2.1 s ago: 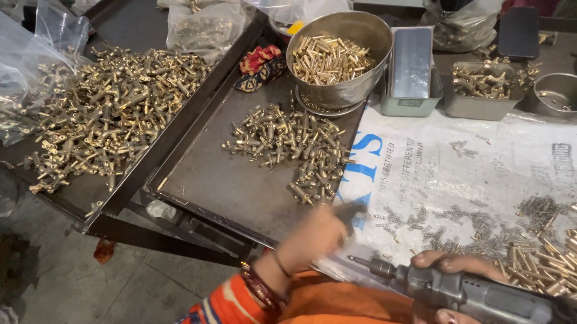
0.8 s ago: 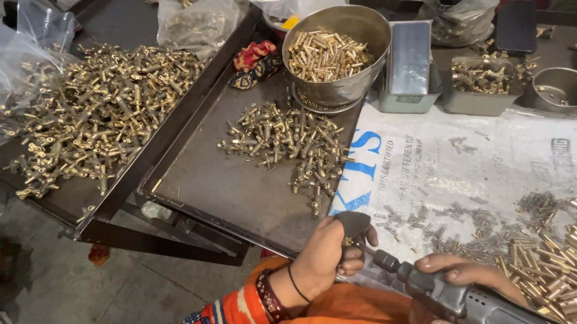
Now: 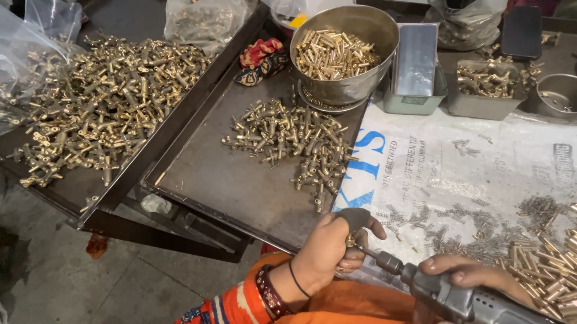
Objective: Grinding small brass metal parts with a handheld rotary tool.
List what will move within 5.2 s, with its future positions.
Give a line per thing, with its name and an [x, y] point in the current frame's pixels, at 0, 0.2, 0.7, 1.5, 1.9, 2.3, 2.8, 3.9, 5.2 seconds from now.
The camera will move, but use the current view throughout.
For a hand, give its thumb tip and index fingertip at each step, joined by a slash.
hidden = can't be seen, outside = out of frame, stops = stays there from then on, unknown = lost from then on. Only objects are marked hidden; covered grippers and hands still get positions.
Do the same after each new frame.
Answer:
grey handheld rotary tool: [469, 303] [467, 307] [468, 293] [451, 292] [470, 295] [470, 299] [439, 314] [419, 312] [450, 295]
cross-shaped brass fitting: [320, 197] [320, 197] [320, 197] [307, 209] [358, 233] [358, 230] [361, 238] hidden hidden
cross-shaped brass fitting: hidden hidden hidden hidden [300, 180] [300, 180] [300, 180] hidden [345, 239]
left hand: [362, 216]/[379, 237] [364, 223]/[382, 239] [207, 141]/[222, 122] [305, 207]/[320, 199] [370, 212]/[372, 231] [364, 204]/[373, 231] [375, 217]/[388, 239] [291, 199]/[291, 176] [356, 216]/[359, 241]
right hand: [471, 309]/[454, 277] [466, 305]/[450, 280] [434, 302]/[446, 265] [423, 305]/[432, 267] [445, 303]/[455, 269] [442, 307]/[453, 269] [460, 318]/[449, 309] outside/[430, 311] [431, 311]/[430, 275]

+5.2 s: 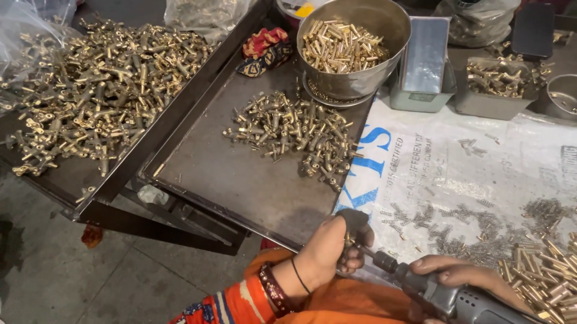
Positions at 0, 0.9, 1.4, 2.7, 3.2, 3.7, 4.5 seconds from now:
grey handheld rotary tool: [455, 300] [490, 285] [492, 290] [453, 283] [468, 289] [478, 286] [444, 293]
cross-shaped brass fitting: [350, 239] [355, 245] [362, 248] hidden hidden hidden hidden
cross-shaped brass fitting: hidden hidden hidden [321, 230] [345, 235] [354, 248] hidden
left hand: [361, 217]/[364, 242] [360, 211]/[378, 229] [360, 231]/[383, 227] [336, 204]/[338, 213] [354, 198]/[373, 237] [365, 221]/[383, 234] [314, 172]/[309, 159]
right hand: [435, 315]/[435, 279] [475, 304]/[469, 255] [466, 303]/[466, 258] [424, 296]/[433, 259] [437, 301]/[449, 261] [450, 300]/[454, 256] [432, 300]/[431, 266]

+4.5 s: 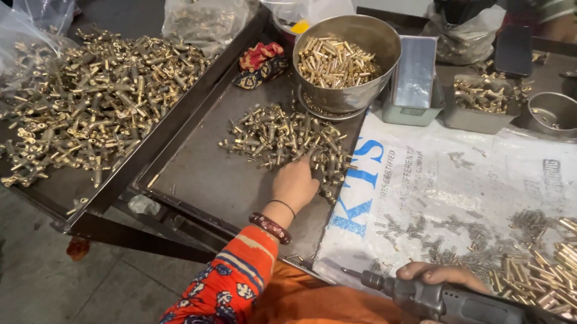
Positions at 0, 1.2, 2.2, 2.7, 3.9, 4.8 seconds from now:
grey handheld rotary tool: [442, 302] [466, 305] [446, 302] [438, 301] [452, 308] [452, 311]
cross-shaped brass fitting: hidden [329, 192] [310, 195] [303, 196] [353, 244] [248, 127]
left hand: [313, 180]/[308, 167] [363, 216]/[372, 238] [330, 193]/[317, 192] [302, 198]/[311, 187] [356, 217]/[368, 239] [235, 145]/[250, 120]
right hand: [430, 309]/[429, 274] [448, 310]/[450, 278] [430, 321]/[432, 281] [447, 313]/[430, 279] [465, 307]/[438, 284] [467, 310]/[438, 288]

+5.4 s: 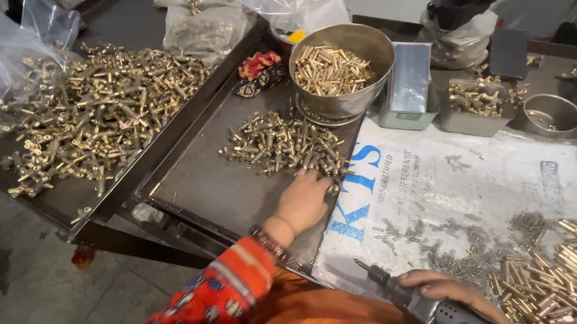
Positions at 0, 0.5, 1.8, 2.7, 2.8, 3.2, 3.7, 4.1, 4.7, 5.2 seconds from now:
grey handheld rotary tool: [433, 310] [421, 305] [446, 298] [450, 301] [452, 298] [429, 304] [423, 304] [456, 297] [444, 310] [414, 310]
cross-shaped brass fitting: hidden [304, 190] [342, 241] [275, 156] [160, 81] hidden hidden hidden hidden hidden
cross-shaped brass fitting: hidden [300, 219] [300, 219] [300, 219] [300, 219] [306, 217] [313, 215] [351, 239] [349, 241] [352, 248]
left hand: [320, 198]/[329, 180] [297, 201]/[296, 183] [344, 209]/[355, 234] [231, 157]/[274, 153] [195, 145]/[222, 127] [306, 229]/[299, 208] [311, 209]/[321, 203] [362, 217]/[370, 239] [355, 223]/[370, 236] [363, 233]/[374, 250]
right hand: [443, 307]/[421, 288] [432, 305]/[407, 284] [471, 295]/[435, 275] [458, 315]/[428, 289] [429, 307]/[438, 269] [438, 307]/[418, 285] [418, 316]/[410, 282] [455, 313]/[448, 276] [458, 308]/[439, 292] [435, 323]/[417, 310]

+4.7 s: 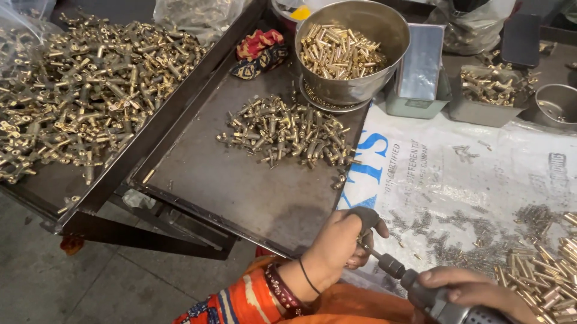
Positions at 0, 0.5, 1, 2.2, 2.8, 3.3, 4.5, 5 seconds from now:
grey handheld rotary tool: [455, 311] [425, 312] [439, 307] [475, 315] [485, 276] [508, 255] [466, 237] [411, 270]
cross-shaped brass fitting: [362, 240] [364, 248] [251, 137] hidden hidden hidden hidden hidden
cross-shaped brass fitting: hidden hidden hidden [339, 228] [376, 217] [405, 175] hidden hidden
left hand: [367, 220]/[383, 235] [375, 231]/[386, 250] [236, 159]/[235, 146] [353, 216]/[354, 216] [389, 189]/[397, 215] [406, 144]/[424, 169] [230, 107]/[227, 92] [360, 169]/[366, 160]
right hand: [470, 310]/[451, 293] outside/[429, 312] [459, 314]/[449, 304] outside/[459, 288] [517, 279]/[477, 256] [522, 252]/[493, 239] [469, 247]/[471, 220] [433, 268]/[418, 269]

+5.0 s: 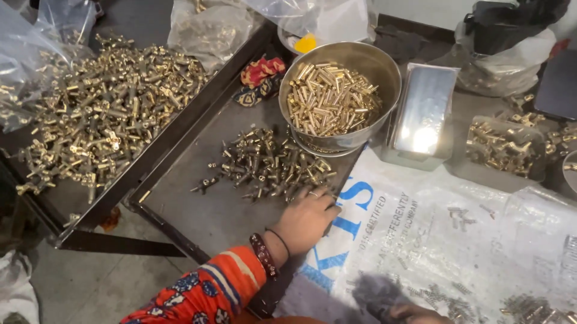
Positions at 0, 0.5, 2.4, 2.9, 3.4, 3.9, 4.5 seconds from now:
grey handheld rotary tool: [388, 315] [402, 323] outside [368, 316] [356, 317] [358, 310] [358, 307]
cross-shaped brass fitting: hidden [336, 232] [292, 248] hidden hidden hidden hidden
small heap of brass fittings: [275, 165] [275, 165] [275, 165] [275, 165] [273, 171] [283, 172] [270, 182]
left hand: [326, 220]/[337, 212] [334, 214]/[340, 211] [288, 230]/[302, 228] [201, 189]/[202, 172] [226, 143]/[232, 125] [233, 174]/[234, 160] [225, 201]/[221, 186]
right hand: [411, 320]/[396, 316] outside/[416, 323] outside [397, 323]/[373, 308] [385, 318]/[362, 306] [383, 311]/[359, 300] [382, 305]/[356, 296]

